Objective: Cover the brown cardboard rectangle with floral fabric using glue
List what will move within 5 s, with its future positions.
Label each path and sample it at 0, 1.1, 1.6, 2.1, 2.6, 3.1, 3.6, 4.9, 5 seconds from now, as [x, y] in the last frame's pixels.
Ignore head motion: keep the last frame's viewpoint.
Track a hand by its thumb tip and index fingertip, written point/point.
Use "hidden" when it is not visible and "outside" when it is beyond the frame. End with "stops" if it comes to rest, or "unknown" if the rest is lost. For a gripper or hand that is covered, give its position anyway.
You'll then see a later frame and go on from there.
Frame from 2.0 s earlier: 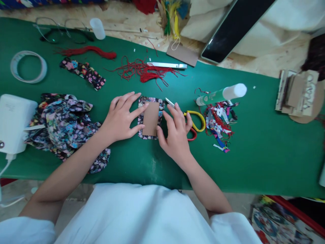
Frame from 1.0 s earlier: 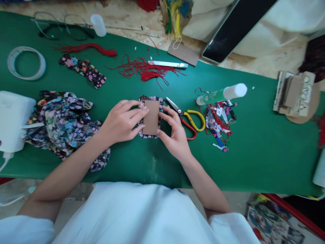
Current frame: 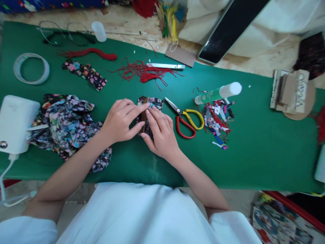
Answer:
brown cardboard rectangle: [144, 118] [135, 113] [134, 116] stops
small floral fabric rectangle: [155, 106] [152, 110] [147, 117] [144, 124] stops
green and white glue stick: [218, 94] [218, 94] [218, 94] [217, 94] [144, 110] [139, 84] [133, 94] [123, 84] [120, 84]
left hand: [144, 121]/[149, 104] [130, 123]/[127, 103] [131, 123]/[127, 104] [131, 123]/[126, 103] [131, 124]/[126, 101] [131, 123]/[127, 102] [129, 124]/[129, 104] [130, 136]/[141, 125] [131, 136]/[141, 125]
right hand: [141, 133]/[144, 111] [131, 131]/[132, 116] [151, 128]/[148, 114] [202, 93]/[211, 90] [147, 114]/[152, 109] [145, 56]/[149, 63] [130, 85]/[136, 93] [120, 65]/[124, 83] [115, 67]/[122, 83]

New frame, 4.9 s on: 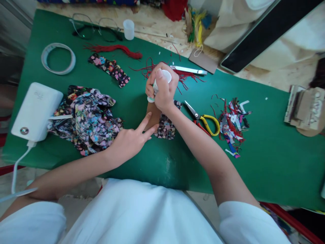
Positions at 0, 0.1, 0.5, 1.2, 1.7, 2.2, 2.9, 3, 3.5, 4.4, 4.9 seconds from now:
green and white glue stick: [159, 83] [157, 83] [177, 82] [162, 92] [172, 94] [170, 100] [166, 124] [165, 126] [164, 140] [170, 157] [164, 154]
left hand: [147, 135]/[158, 125] [149, 135]/[157, 125] [151, 137]/[157, 124] [150, 138]/[157, 125] [151, 137]/[157, 124] [150, 139]/[155, 122] [147, 137]/[149, 116] [147, 137]/[149, 116] [146, 137]/[150, 115] [164, 154]/[153, 159] [167, 167]/[163, 156]
right hand: [165, 64]/[153, 82] [159, 65]/[150, 82] [182, 62]/[171, 76] [157, 80]/[154, 88] [172, 80]/[167, 91] [168, 89]/[167, 96] [162, 116]/[159, 120] [161, 120]/[158, 123] [158, 134]/[156, 135] [188, 122]/[173, 130] [162, 126]/[157, 129]

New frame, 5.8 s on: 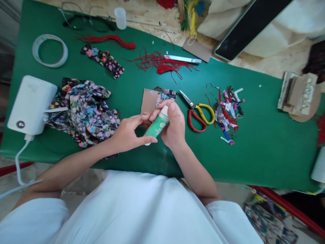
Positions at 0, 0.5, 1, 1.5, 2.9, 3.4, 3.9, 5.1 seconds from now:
brown cardboard rectangle: [149, 104] [149, 105] [148, 104] [149, 106] [146, 111] [142, 116] [146, 97] [147, 103]
green and white glue stick: [157, 125] [170, 110] [159, 106] [161, 82] [146, 86] [143, 104] [140, 116] [154, 116]
left hand: [158, 137]/[152, 126] [144, 120]/[148, 105] [144, 119]/[149, 107] [145, 120]/[149, 106] [147, 121]/[139, 98] [147, 121]/[140, 99] [145, 121]/[144, 98] [142, 117]/[147, 100]
right hand: [173, 100]/[162, 105] [181, 94]/[172, 105] [155, 96]/[152, 107] [163, 61]/[158, 80] [141, 71]/[140, 88] [138, 94]/[138, 104] [135, 109]/[136, 118] [152, 108]/[149, 115]

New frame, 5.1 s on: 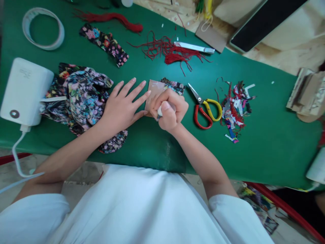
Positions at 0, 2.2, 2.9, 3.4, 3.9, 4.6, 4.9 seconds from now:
small floral fabric rectangle: [174, 89] [174, 89] [174, 89] [174, 89] [174, 89] [176, 97] [177, 96]
green and white glue stick: [165, 110] hidden [242, 76] [240, 67] stops
left hand: [147, 111]/[152, 93] [148, 115]/[149, 90] [147, 114]/[150, 89] [146, 114]/[149, 89] [146, 114]/[149, 89] [150, 114]/[150, 89] [155, 111]/[156, 85]

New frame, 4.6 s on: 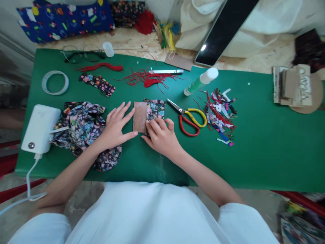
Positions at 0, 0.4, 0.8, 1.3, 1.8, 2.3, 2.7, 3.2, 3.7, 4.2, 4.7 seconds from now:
brown cardboard rectangle: [140, 117] [141, 116] [145, 116] [146, 117] [147, 116] [148, 117] [150, 117] [153, 116] stops
small floral fabric rectangle: [155, 113] [155, 112] [155, 112] [156, 112] [156, 112] [156, 112] [158, 114] [160, 117] [161, 117] [161, 117] [144, 116]
left hand: [137, 130]/[136, 109] [139, 128]/[138, 106] [145, 130]/[147, 104] [146, 132]/[150, 108] [147, 136]/[148, 105] [148, 135]/[151, 101] [151, 133]/[157, 98] [153, 135]/[161, 100] [154, 135]/[163, 103] [146, 108]/[146, 95] [140, 99]/[141, 99]
right hand: [144, 134]/[146, 124] [145, 133]/[147, 126] [146, 132]/[146, 122] [147, 132]/[147, 122] [147, 133]/[149, 122] [148, 133]/[150, 123] [156, 125]/[160, 128] [165, 126]/[163, 126] [166, 127]/[165, 128] [165, 125]/[164, 125] [159, 129]/[155, 122]

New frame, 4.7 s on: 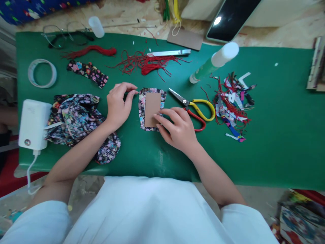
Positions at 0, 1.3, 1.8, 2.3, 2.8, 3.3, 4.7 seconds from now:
brown cardboard rectangle: [152, 110] [154, 111] [157, 126] [153, 146] [153, 147] [152, 143] [155, 139]
small floral fabric rectangle: [142, 110] [143, 117] [146, 130] [141, 147] [142, 147] [141, 144] [143, 142]
left hand: [136, 90]/[137, 90] [152, 106]/[139, 91] [154, 113]/[148, 111] [158, 128]/[147, 133] [159, 127]/[140, 132] [157, 123]/[140, 130] [157, 130]/[143, 135]
right hand: [159, 124]/[154, 116] [151, 113]/[166, 88] [156, 114]/[152, 110] [152, 129]/[162, 133] [152, 129]/[167, 133] [152, 127]/[169, 131] [156, 129]/[149, 129]

